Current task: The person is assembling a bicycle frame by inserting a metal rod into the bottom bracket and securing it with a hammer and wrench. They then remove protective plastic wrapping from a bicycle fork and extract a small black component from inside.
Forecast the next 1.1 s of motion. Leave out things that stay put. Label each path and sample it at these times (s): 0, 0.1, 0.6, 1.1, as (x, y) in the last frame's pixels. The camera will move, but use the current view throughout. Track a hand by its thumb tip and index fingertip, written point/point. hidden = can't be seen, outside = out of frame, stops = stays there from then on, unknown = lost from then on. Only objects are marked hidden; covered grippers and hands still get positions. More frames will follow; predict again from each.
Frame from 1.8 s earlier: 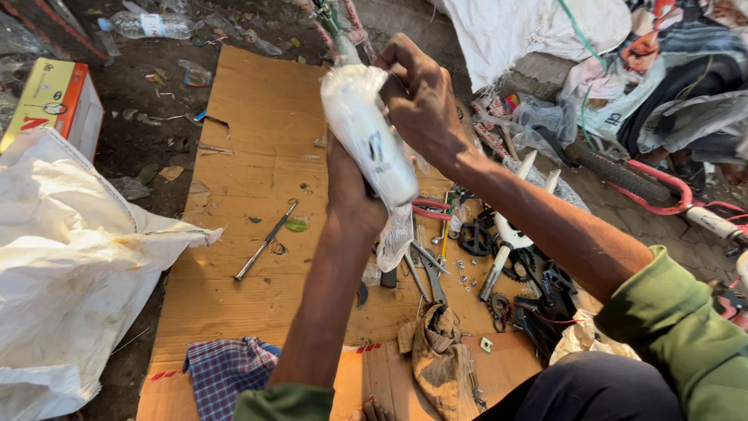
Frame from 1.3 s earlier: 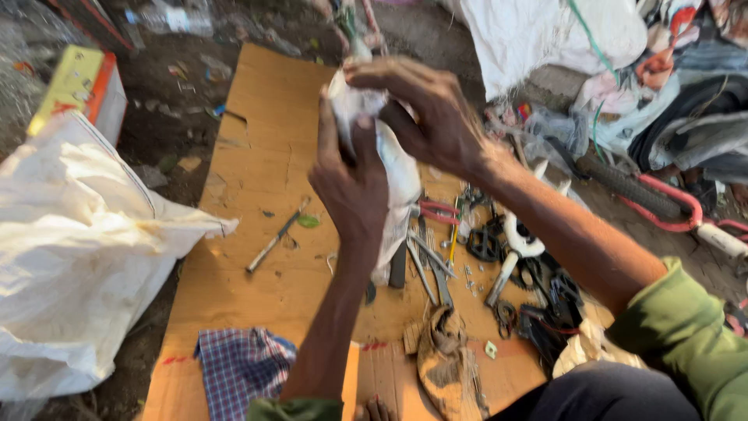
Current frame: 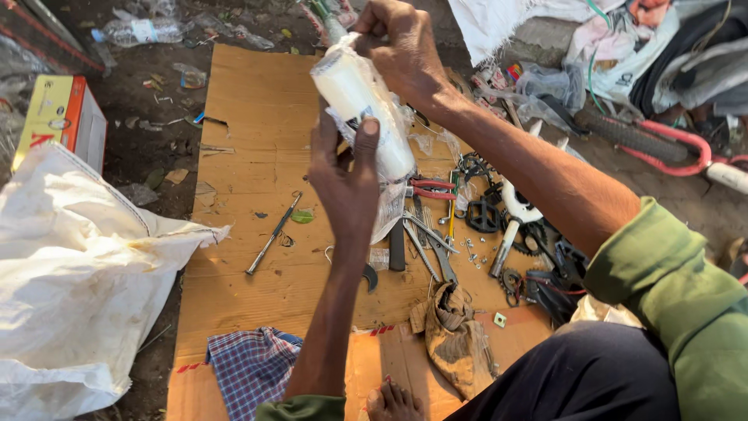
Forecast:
white bicycle frame: (362, 113) (363, 113) (334, 40) outside
clear plastic wrapping: (388, 193) (389, 195) (335, 145) (376, 96)
left hand: (370, 126)/(331, 98) (376, 122)/(327, 92) (332, 5)/outside outside
right hand: (352, 30)/(357, 29) (351, 37)/(357, 39) outside outside

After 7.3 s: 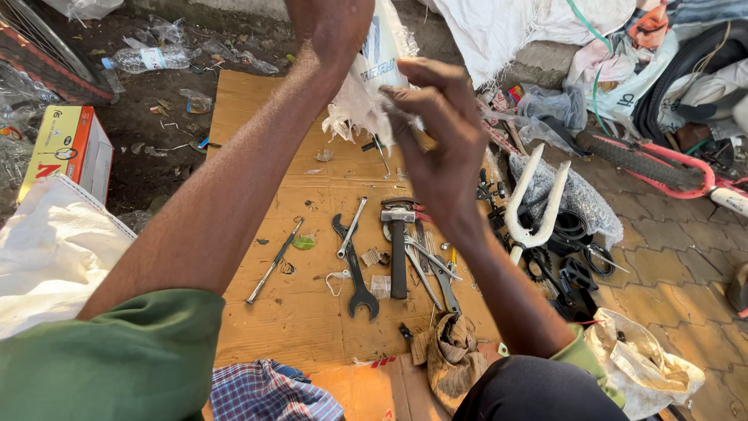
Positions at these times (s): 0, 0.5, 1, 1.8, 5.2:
white bicycle frame: hidden (393, 47) (399, 80) hidden (414, 59)
clear plastic wrapping: (368, 108) hidden hidden (482, 219) (482, 219)

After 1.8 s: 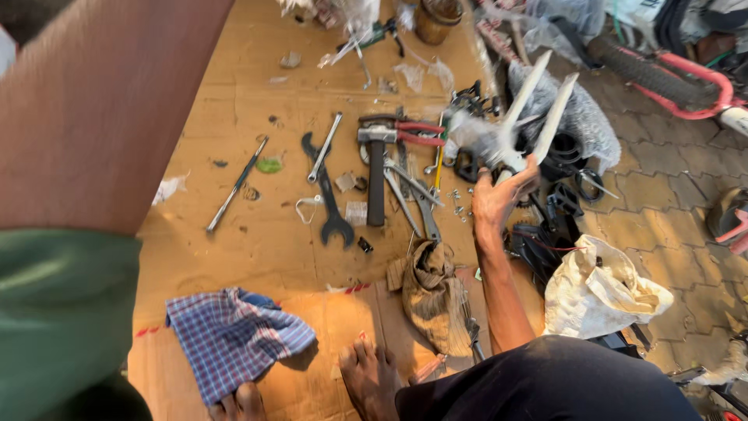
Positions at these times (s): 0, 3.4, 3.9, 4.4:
white bicycle fork: (514, 158) (509, 153) (528, 91) (491, 142)
left hand: (260, 308)/(267, 322) outside outside outside
right hand: (480, 173)/(508, 154) (520, 157)/(518, 145) (552, 104)/(545, 85) (533, 141)/(508, 139)

